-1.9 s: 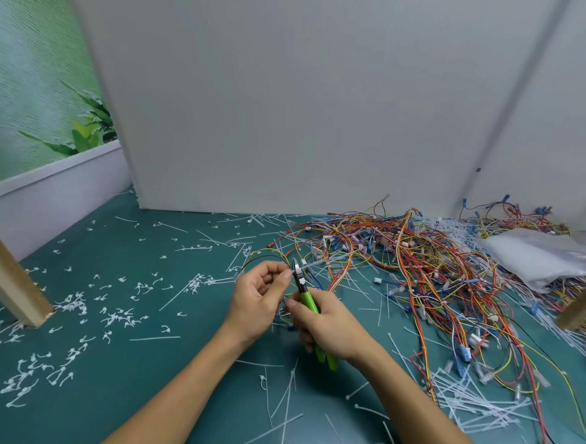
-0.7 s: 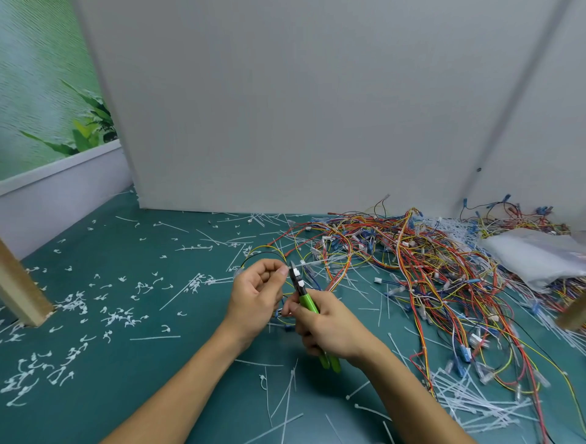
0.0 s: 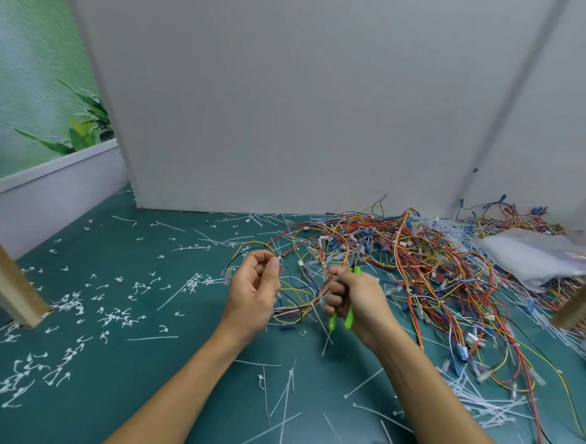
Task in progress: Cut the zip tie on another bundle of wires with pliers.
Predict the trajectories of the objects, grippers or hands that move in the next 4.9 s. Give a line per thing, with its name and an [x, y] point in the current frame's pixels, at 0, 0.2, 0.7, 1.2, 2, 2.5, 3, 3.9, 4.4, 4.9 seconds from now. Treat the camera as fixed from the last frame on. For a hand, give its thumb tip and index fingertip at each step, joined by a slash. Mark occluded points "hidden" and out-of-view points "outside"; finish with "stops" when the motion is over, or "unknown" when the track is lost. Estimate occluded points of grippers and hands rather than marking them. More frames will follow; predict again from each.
green-handled cutting pliers: [351, 286] [344, 282] [332, 283] [353, 273] [325, 304] [335, 290] [352, 269] [343, 269] [342, 269] [351, 267]
multicolored wire bundle with connectors: [286, 281] [280, 281] [285, 285] [304, 297] [313, 291] [288, 278] [276, 261] [290, 264] stops
left hand: [276, 260]/[275, 266] [265, 252]/[263, 262] [234, 244]/[243, 269] [238, 240]/[264, 249] [330, 314]/[321, 268] [314, 282]/[314, 276] [276, 255]/[286, 259] [307, 277]/[310, 272] [302, 276]/[307, 272] [305, 272]/[308, 278]
right hand: [336, 273]/[330, 274] [323, 276]/[322, 277] [302, 289]/[315, 280] [331, 257]/[333, 277] [335, 262]/[332, 279] [316, 267]/[302, 276] [318, 265]/[324, 257] [309, 272]/[316, 266] [308, 277]/[321, 269] [319, 267]/[330, 264]

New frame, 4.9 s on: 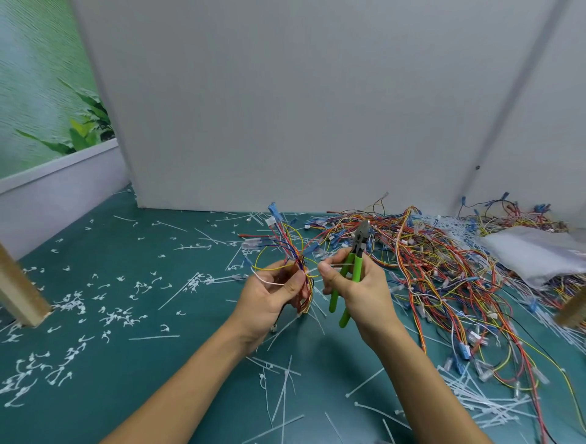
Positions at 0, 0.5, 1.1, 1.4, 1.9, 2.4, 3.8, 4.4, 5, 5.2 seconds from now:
green-handled cutting pliers: [353, 265] [327, 282] [319, 288] [318, 287] [316, 285] [316, 292] [317, 299] stops
multicolored wire bundle with connectors: [293, 264] [277, 251] [278, 250] [279, 251] [285, 248] [284, 253] [290, 256] stops
left hand: [306, 271]/[309, 277] [281, 257]/[288, 252] [285, 264]/[285, 256] [286, 260]/[289, 255] [295, 267]/[294, 258] [289, 263]/[291, 266] [292, 264]/[294, 263] [292, 264]/[290, 266] [293, 269]/[294, 268] [292, 269]/[293, 270]
right hand: [320, 266]/[331, 262] [316, 283]/[310, 280] [312, 292]/[313, 291] [306, 286]/[312, 294] [305, 290]/[309, 298] [297, 295]/[298, 305] [297, 302]/[292, 307] [296, 300]/[301, 310] stops

